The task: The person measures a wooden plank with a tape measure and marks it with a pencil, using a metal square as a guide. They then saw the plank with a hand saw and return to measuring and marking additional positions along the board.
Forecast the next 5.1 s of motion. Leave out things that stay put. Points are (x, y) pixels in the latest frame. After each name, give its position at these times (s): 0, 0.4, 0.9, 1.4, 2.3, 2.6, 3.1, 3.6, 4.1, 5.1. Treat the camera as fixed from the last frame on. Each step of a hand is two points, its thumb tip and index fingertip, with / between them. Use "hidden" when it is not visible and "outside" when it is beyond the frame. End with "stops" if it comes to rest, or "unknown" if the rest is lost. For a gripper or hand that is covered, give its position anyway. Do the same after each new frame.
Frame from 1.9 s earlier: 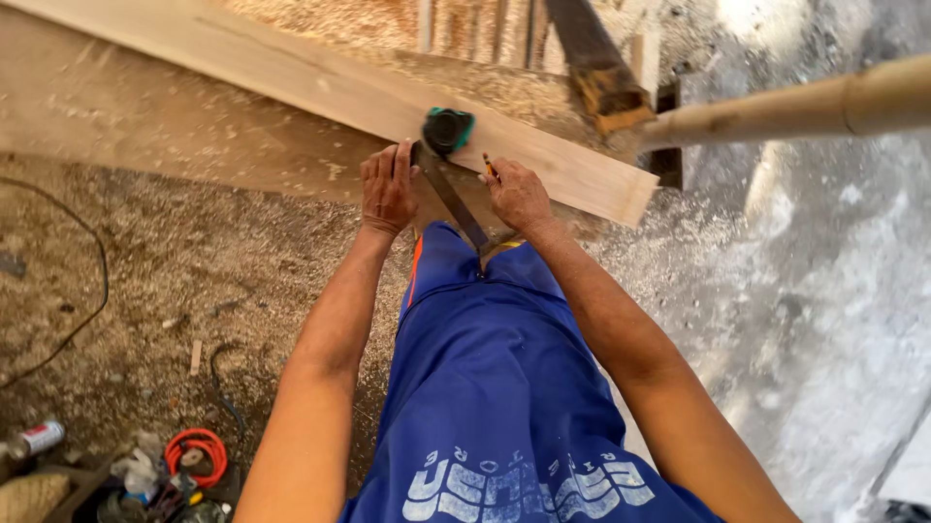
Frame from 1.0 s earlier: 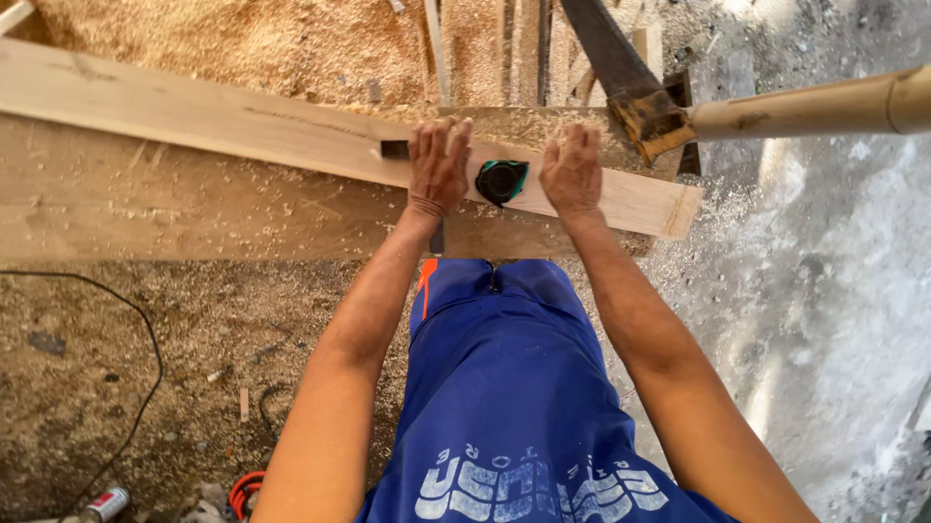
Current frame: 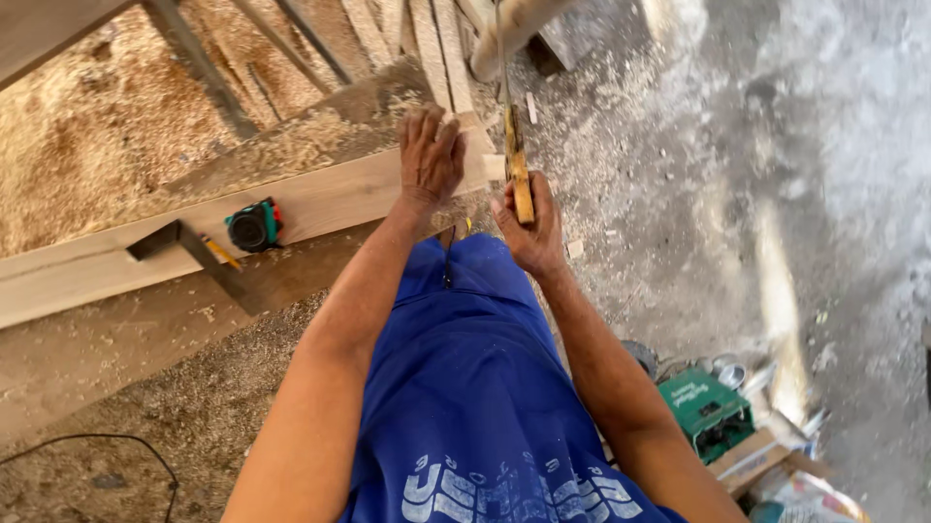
hand saw with wooden handle: (511, 116) (487, 141) (484, 148) (493, 171) (496, 190) (476, 130) (484, 149) (492, 183) (505, 226) (514, 247)
right hand: (496, 201)/(511, 195) (500, 221)/(517, 215) (499, 224)/(511, 197) (511, 254)/(528, 223) (515, 281)/(531, 250) (493, 205)/(505, 173) (499, 219)/(513, 192) (510, 258)/(525, 227) (522, 302)/(537, 271) (535, 332)/(548, 302)

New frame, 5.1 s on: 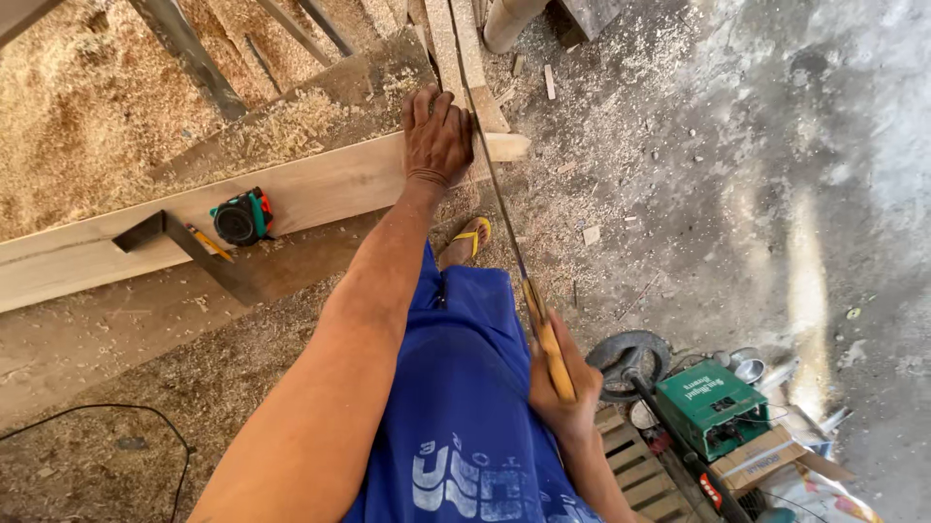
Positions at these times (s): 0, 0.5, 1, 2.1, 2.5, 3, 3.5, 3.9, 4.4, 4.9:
hand saw with wooden handle: (515, 247) (505, 214) (484, 143) (476, 133) (460, 66) (469, 92) (483, 145) (515, 261) (510, 249) (496, 194)
right hand: (536, 334)/(551, 304) (525, 306)/(542, 271) (500, 236)/(519, 202) (491, 220)/(510, 185) (474, 146)/(486, 115) (484, 161)/(496, 130) (495, 215)/(511, 183) (535, 350)/(552, 316) (527, 336)/(546, 305) (512, 279)/(527, 245)

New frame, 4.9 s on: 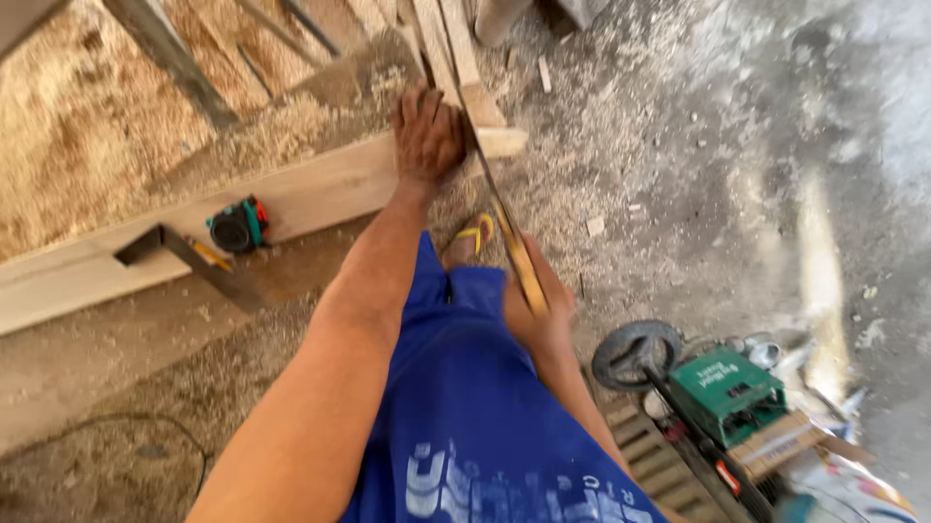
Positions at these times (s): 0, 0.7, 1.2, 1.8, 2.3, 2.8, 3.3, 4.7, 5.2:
hand saw with wooden handle: (493, 189) (514, 250) (519, 262) (520, 271) (519, 263) (500, 211) (483, 165) (504, 243) (519, 278)
right hand: (514, 274)/(527, 239) (535, 330)/(550, 299) (540, 339)/(555, 310) (542, 347)/(558, 315) (542, 343)/(559, 312) (520, 299)/(536, 268) (503, 246)/(516, 215) (525, 316)/(539, 287) (541, 362)/(556, 334)

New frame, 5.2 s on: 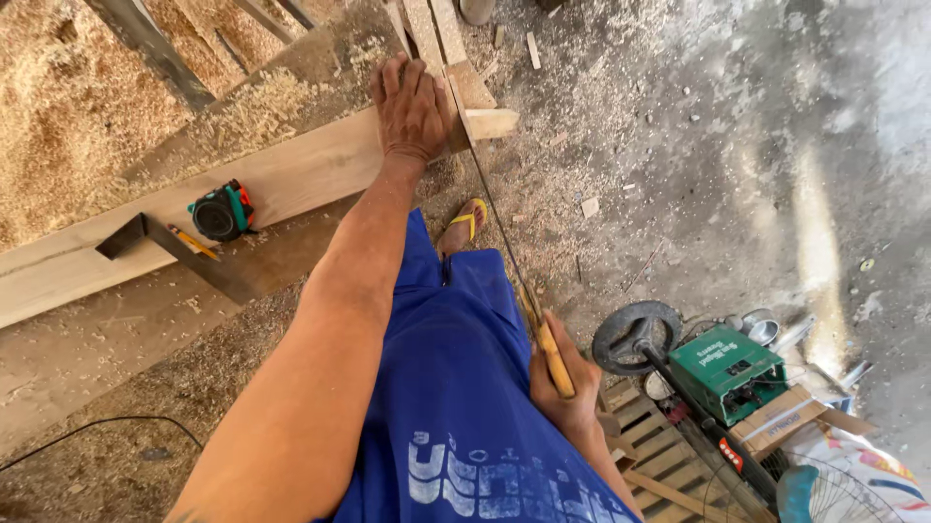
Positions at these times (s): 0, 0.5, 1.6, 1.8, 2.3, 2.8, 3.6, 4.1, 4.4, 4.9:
hand saw with wooden handle: (512, 259) (490, 195) (477, 159) (495, 145) (299, 193) (138, 310) (80, 346) stops
green and black tape measure: (221, 212) (221, 212) (221, 212) (221, 212) (221, 212) (221, 212) (221, 212) (238, 208) (320, 201) (398, 147)
yellow pencil: (193, 243) (193, 243) (193, 243) (193, 243) (193, 243) (193, 243) (233, 204) (305, 201) (364, 185) (488, 135)
left hand: (440, 81)/(429, 75) (437, 72)/(427, 65) (442, 68)/(430, 62) (443, 64)/(431, 59) (351, 157)/(354, 157) (195, 278)/(203, 272) (247, 221)/(241, 224) (348, 203)/(300, 146) (381, 188)/(364, 147) (443, 150)/(419, 147)
right hand: (538, 343)/(551, 314) (508, 275)/(524, 243) (492, 210)/(502, 180) (499, 207)/(512, 173) (408, 232)/(378, 209) (278, 194)/(270, 162) (298, 177)/(293, 155) (371, 162)/(365, 143) (399, 160)/(399, 149) (473, 132)/(476, 129)

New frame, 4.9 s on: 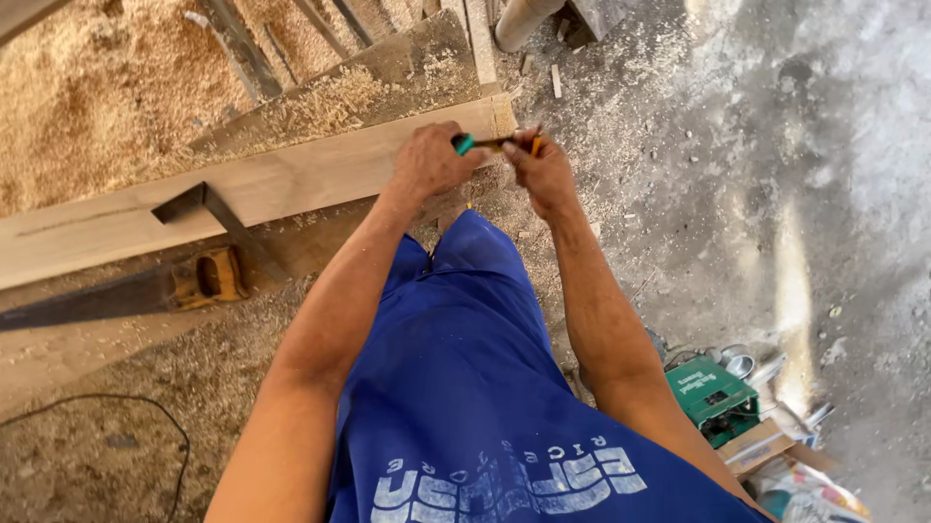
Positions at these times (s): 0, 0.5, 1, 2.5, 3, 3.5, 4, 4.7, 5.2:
green and black tape measure: (455, 144) (392, 149) (367, 145) (299, 173) (417, 141) (412, 139) (414, 137) (411, 128) (415, 118)
yellow pencil: (537, 142) (536, 122) (538, 124) (383, 188) (538, 144) (541, 112) (541, 110) (543, 101) (542, 99)
left hand: (481, 154)/(456, 150) (424, 150)/(387, 142) (402, 148)/(362, 142) (364, 153)/(334, 144) (444, 129)/(413, 119) (443, 138)/(405, 133) (450, 138)/(406, 138) (453, 126)/(409, 127) (457, 111)/(412, 110)
right hand: (510, 141)/(512, 139) (509, 113)/(517, 107) (510, 118)/(518, 117) (396, 163)/(416, 166) (529, 122)/(533, 122) (506, 112)/(511, 109) (505, 111)/(508, 108) (509, 98)/(513, 93) (507, 90)/(510, 95)

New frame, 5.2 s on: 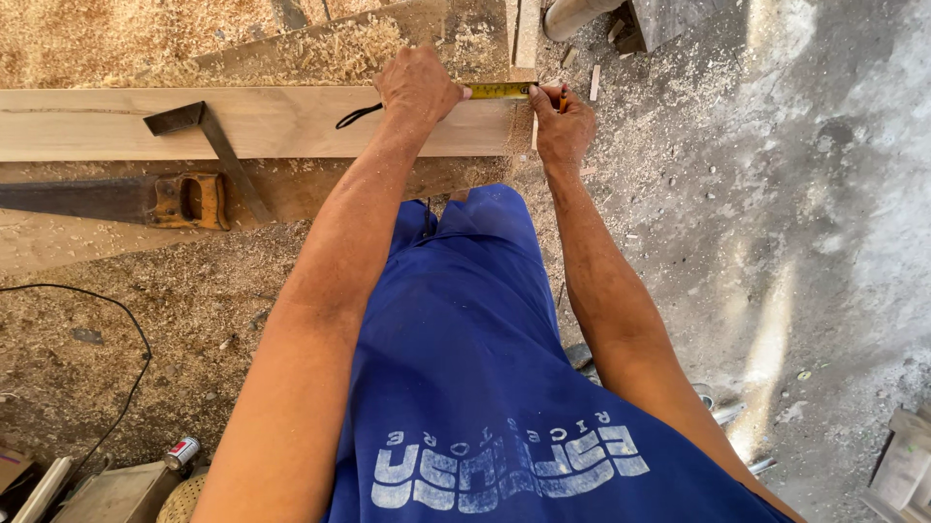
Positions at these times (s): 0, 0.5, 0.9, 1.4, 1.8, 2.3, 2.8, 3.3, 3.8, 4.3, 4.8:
yellow pencil: (561, 102) (556, 105) (551, 112) (554, 124) (553, 122) (553, 122) (553, 113) (552, 114) (555, 114) (559, 121) (559, 113)
left hand: (478, 91)/(433, 79) (469, 92)/(424, 76) (465, 97)/(417, 84) (464, 96)/(414, 89) (465, 93)/(415, 86) (466, 94)/(416, 87) (466, 92)/(417, 83) (467, 93)/(419, 80) (479, 92)/(434, 81) stops
right hand: (534, 82)/(536, 87) (528, 87)/(532, 84) (520, 97)/(528, 88) (539, 99)/(533, 100) (536, 106)/(532, 101) (534, 104)/(533, 99) (536, 94)/(533, 90) (533, 96)/(534, 88) (534, 100)/(534, 87) (544, 92)/(538, 87) (570, 87)/(544, 104)

